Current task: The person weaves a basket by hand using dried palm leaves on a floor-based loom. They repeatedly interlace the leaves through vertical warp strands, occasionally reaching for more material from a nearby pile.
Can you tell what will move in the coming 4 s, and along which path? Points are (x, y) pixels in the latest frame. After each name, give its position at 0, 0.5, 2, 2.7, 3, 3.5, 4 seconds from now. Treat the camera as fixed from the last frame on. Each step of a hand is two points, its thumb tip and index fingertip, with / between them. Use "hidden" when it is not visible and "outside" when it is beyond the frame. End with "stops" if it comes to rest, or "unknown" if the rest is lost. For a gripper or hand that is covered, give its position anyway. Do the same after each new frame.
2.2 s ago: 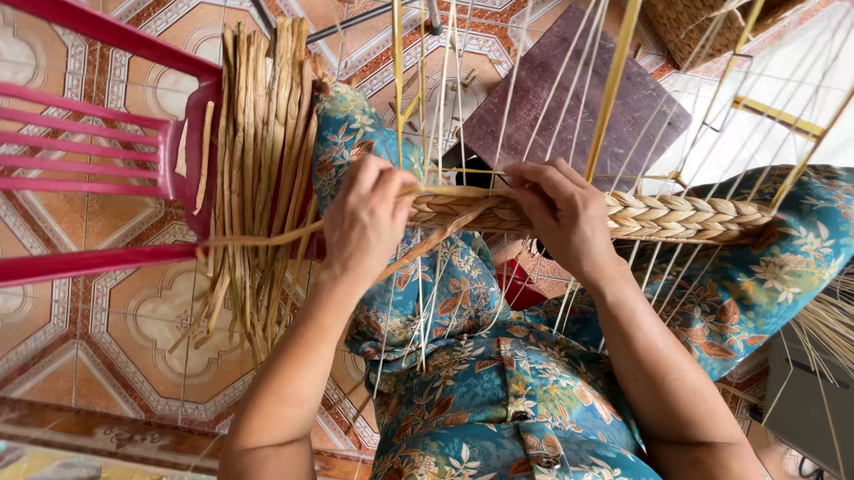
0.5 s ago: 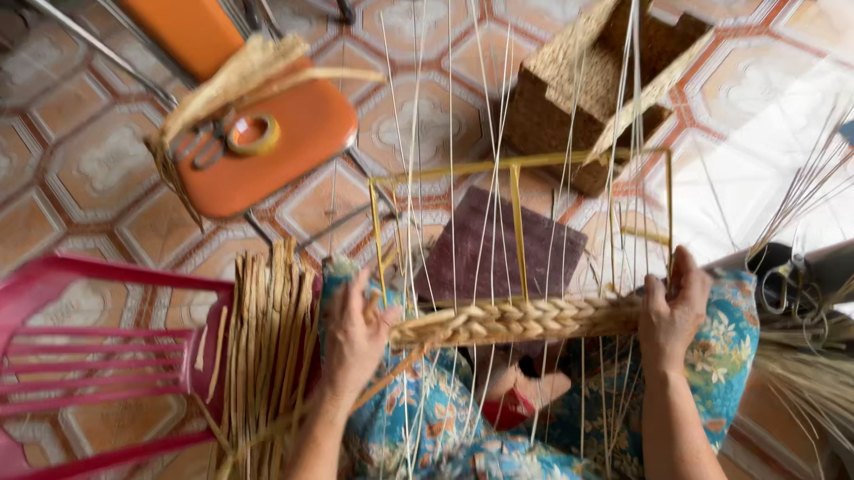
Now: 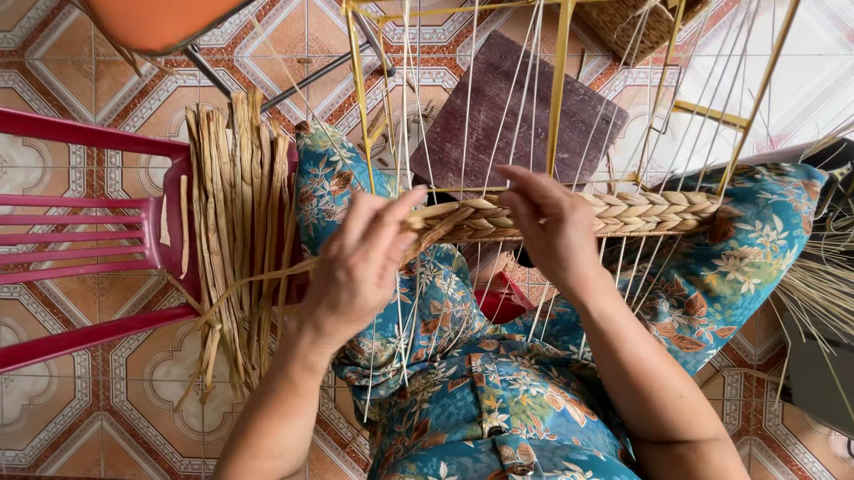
yellow wire basket frame with woven band and warp strings: (560, 197) (576, 212) (567, 227) (565, 223) (559, 223) stops
long dried palm leaf strand: (274, 275) (311, 300) (378, 174) (401, 289) (335, 292) (289, 261) (382, 103)
left hand: (415, 229)/(422, 193) (464, 220)/(461, 215) (448, 216)/(429, 213) (417, 221)/(407, 216) (429, 258)/(433, 214) (412, 230)/(408, 220) (428, 195)/(428, 199)
right hand: (513, 199)/(511, 171) (499, 219)/(503, 222) (462, 212)/(465, 207) (459, 213)/(458, 208) (455, 206)/(460, 202) (432, 232)/(432, 216) (447, 208)/(448, 204)

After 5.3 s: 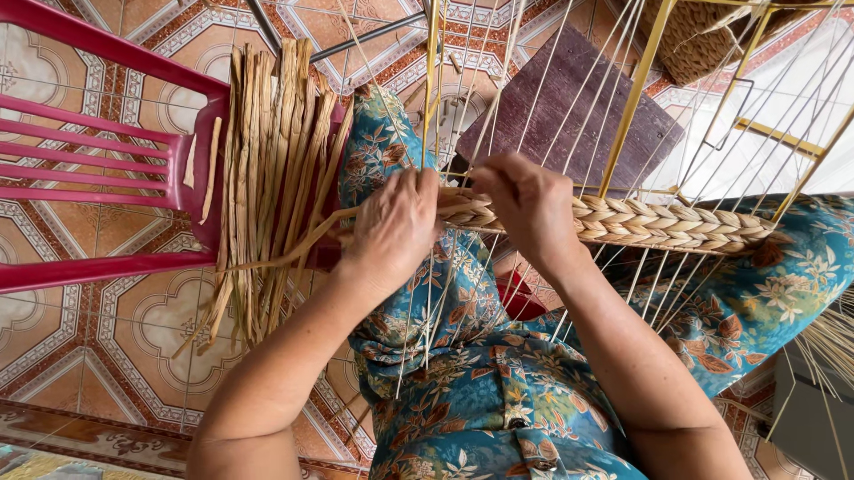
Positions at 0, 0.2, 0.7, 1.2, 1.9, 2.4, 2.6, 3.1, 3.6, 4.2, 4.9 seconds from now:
yellow wire basket frame with woven band and warp strings: (600, 209) (599, 213) (600, 215) (595, 213) (584, 213) (593, 216) (595, 217) (598, 218) (591, 219) (580, 220) (588, 225)
long dried palm leaf strand: (296, 251) (291, 245) (293, 216) (309, 146) (308, 273) (308, 135) (360, 96) (419, 73) (458, 103) (450, 120) (240, 217)
left hand: (425, 211)/(425, 185) (422, 201)/(425, 195) (443, 179)/(448, 181) (392, 179)/(408, 136) (410, 216)/(416, 196) (416, 215)/(403, 201) (420, 221)/(414, 205) (417, 165)/(421, 132) (392, 191)/(398, 183) (331, 212)/(342, 212) (304, 267)/(319, 258)
right hand: (479, 177)/(477, 168) (442, 211)/(440, 185) (458, 182)/(464, 176) (441, 184)/(439, 180) (454, 175)/(458, 169) (430, 189)/(437, 183) (444, 184)/(451, 162) (438, 177)/(440, 180) (444, 176)/(433, 168) (449, 172)/(435, 166) (399, 196)/(403, 187)

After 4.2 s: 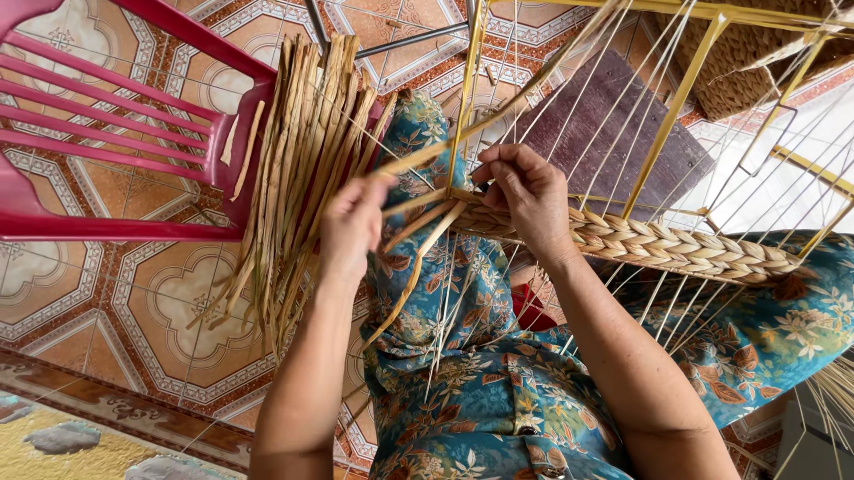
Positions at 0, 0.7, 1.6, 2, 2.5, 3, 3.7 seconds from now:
yellow wire basket frame with woven band and warp strings: (624, 229) (636, 235) (634, 228) (635, 229) (636, 220) (635, 230) (641, 219)
long dried palm leaf strand: (500, 113) (285, 186) (596, 101) (568, 78) (629, 115) (650, 163) (356, 212)
left hand: (369, 192)/(379, 194) (347, 243)/(361, 235) (444, 189)/(442, 187) (446, 173)/(433, 164) (452, 167)/(461, 164) (453, 187)/(473, 183) (456, 188)/(473, 170)
right hand: (495, 166)/(482, 158) (443, 184)/(448, 176) (484, 170)/(470, 156) (486, 165)/(466, 167) (498, 159)/(494, 129) (470, 165)/(481, 140) (499, 191)/(492, 179)

